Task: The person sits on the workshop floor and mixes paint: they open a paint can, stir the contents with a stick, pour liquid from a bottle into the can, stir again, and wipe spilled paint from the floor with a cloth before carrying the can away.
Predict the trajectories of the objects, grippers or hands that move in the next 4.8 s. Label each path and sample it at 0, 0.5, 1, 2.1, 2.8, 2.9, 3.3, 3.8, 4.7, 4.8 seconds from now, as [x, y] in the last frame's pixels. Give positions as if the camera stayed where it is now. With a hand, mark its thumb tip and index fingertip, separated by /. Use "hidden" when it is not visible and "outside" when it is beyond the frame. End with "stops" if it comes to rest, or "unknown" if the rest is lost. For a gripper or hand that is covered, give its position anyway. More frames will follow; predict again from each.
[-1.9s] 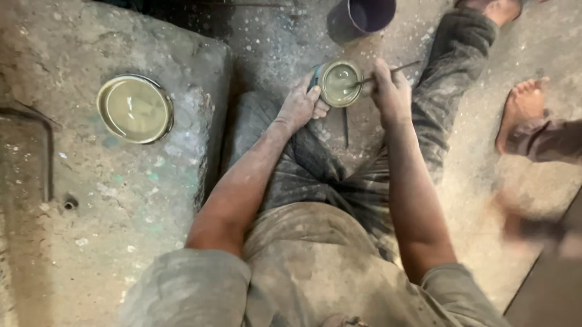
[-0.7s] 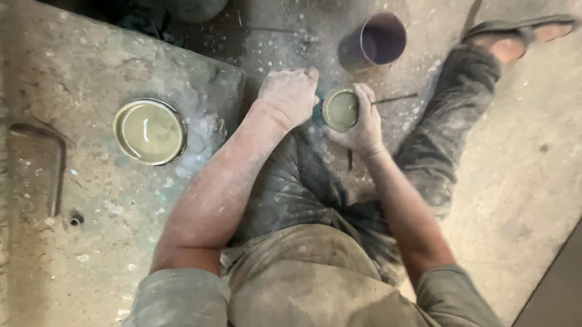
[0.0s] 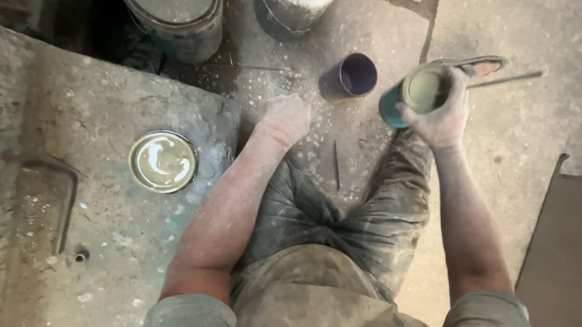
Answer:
teal paint can: [416, 94] [407, 81] [420, 69] [400, 80] [413, 73] [418, 70] [418, 82] [423, 123] [323, 134] [320, 130]
long stirring stick: [491, 83] [456, 49] [477, 35] [465, 51] [489, 50] [497, 51] [496, 79] [482, 123] [361, 125] [353, 122]
left hand: [305, 116]/[303, 112] [306, 114]/[305, 109] [305, 117]/[303, 113] [304, 120]/[302, 120] [302, 121]/[302, 117] [300, 122]/[299, 119] [384, 122]/[363, 76] [426, 155]/[422, 98] [316, 117]/[338, 109] [307, 114]/[326, 110]
right hand: [401, 107]/[446, 69] [389, 96]/[425, 50] [403, 89]/[442, 42] [387, 89]/[425, 52] [400, 85]/[443, 46] [403, 82]/[446, 43] [402, 97]/[457, 58] [397, 137]/[446, 103] [312, 150]/[340, 110] [308, 145]/[335, 106]

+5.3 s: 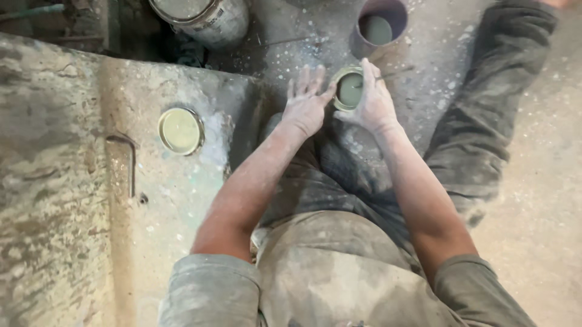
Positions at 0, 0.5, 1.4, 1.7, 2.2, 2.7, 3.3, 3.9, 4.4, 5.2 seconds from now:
teal paint can: [348, 91] [358, 100] [348, 91] [346, 97] [349, 98] [343, 100] [344, 96] [347, 95] [329, 98] [341, 94]
long stirring stick: [384, 76] [387, 77] [389, 80] [389, 77] [391, 76] [391, 77] [391, 76] [391, 77] [396, 77] [396, 77]
left hand: [322, 102]/[339, 78] [338, 106]/[354, 76] [321, 88]/[345, 68] [337, 110]/[339, 87] [343, 114]/[353, 88] [369, 51]/[358, 52] [353, 75]/[342, 79] [363, 113]/[358, 78] [350, 101]/[318, 82] [343, 109]/[354, 80]
right hand: [333, 114]/[366, 50] [348, 108]/[360, 50] [349, 115]/[369, 53] [347, 114]/[368, 50] [347, 109]/[367, 48] stops

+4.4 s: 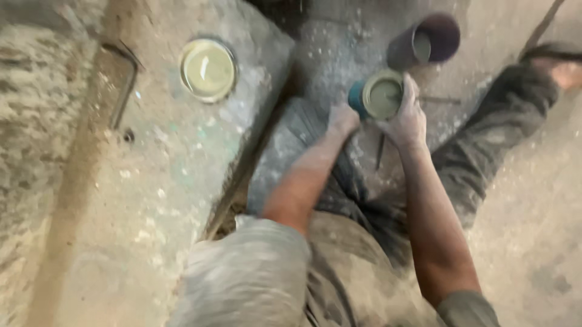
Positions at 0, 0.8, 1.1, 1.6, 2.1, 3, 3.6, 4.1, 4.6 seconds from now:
teal paint can: [376, 96] [385, 96] [389, 98] stops
long stirring stick: [426, 99] [423, 99] [418, 102] [425, 97] [414, 107] [417, 98] [412, 87] [423, 83] [458, 81]
left hand: [365, 105]/[341, 75] [364, 111]/[387, 86] [340, 118]/[353, 103] [360, 119]/[408, 89] [361, 117]/[392, 76] [368, 156]/[379, 112] [351, 136]/[363, 100] [414, 93]/[423, 77] [406, 106]/[401, 100]
right hand: [367, 115]/[408, 66] [365, 112]/[409, 68] [376, 124]/[410, 78] [420, 92]/[433, 91] [416, 97]/[412, 99] [419, 84]/[414, 90] [408, 79]/[405, 84] [411, 83]/[419, 87] [453, 78]/[462, 101]

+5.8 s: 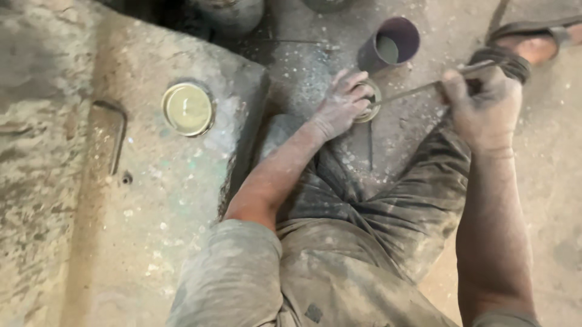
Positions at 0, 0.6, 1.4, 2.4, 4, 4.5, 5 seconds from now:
long stirring stick: [432, 85] [471, 89] [458, 117] [133, 53] stops
left hand: [366, 111]/[367, 105] [353, 132]/[357, 100] [361, 139]/[366, 95] [375, 124]/[366, 89] [363, 13]/outside unknown
right hand: [448, 74]/[454, 82] [531, 86]/[523, 89] [499, 134]/[495, 130] [201, 31]/[209, 8] [376, 152]/[386, 137] [380, 150]/[389, 134] [453, 100]/[570, 61]

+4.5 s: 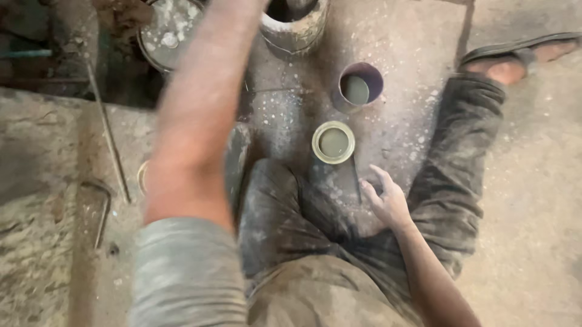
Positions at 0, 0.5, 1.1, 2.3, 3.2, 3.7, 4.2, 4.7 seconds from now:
clear plastic bottle: hidden [465, 27] [440, 184] [429, 120] [475, 49] [477, 39] [465, 41] [456, 43]
small white bottle cap: hidden hidden [504, 129] [324, 174] [307, 152] stops
right hand: [364, 185]/[373, 167] [408, 150]/[506, 111] [422, 233]/[412, 179] [412, 128]/[426, 106] [461, 75]/[427, 34] [437, 62]/[436, 33] [416, 59]/[416, 34] [406, 60]/[404, 35]

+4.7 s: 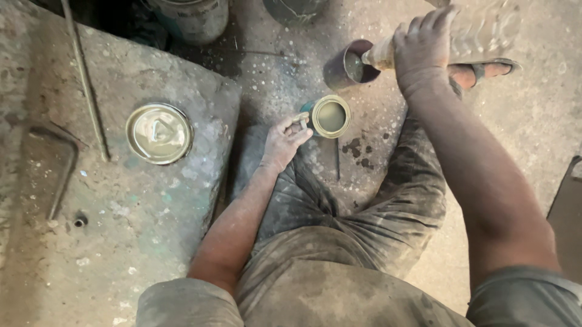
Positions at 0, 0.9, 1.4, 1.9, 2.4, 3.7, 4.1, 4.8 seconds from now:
clear plastic bottle: [443, 40] [426, 47] [415, 58] [409, 59] [407, 67] [404, 60] [408, 69] [405, 76]
small white bottle cap: [303, 124] [302, 125] [303, 124] [301, 125] [300, 125] hidden [255, 99] [255, 99]
left hand: [311, 131]/[309, 115] [312, 131]/[307, 116] [310, 130]/[305, 114] [310, 131]/[305, 115] [308, 131]/[303, 115] [248, 160]/[238, 116] [201, 174]/[182, 87] [305, 154]/[303, 136]
right hand: [402, 47]/[403, 23] [384, 50]/[385, 43] [389, 47]/[386, 42] [395, 55]/[391, 47] [389, 81]/[389, 42] [391, 90]/[394, 49] [387, 99]/[397, 65] [333, 163]/[328, 142]

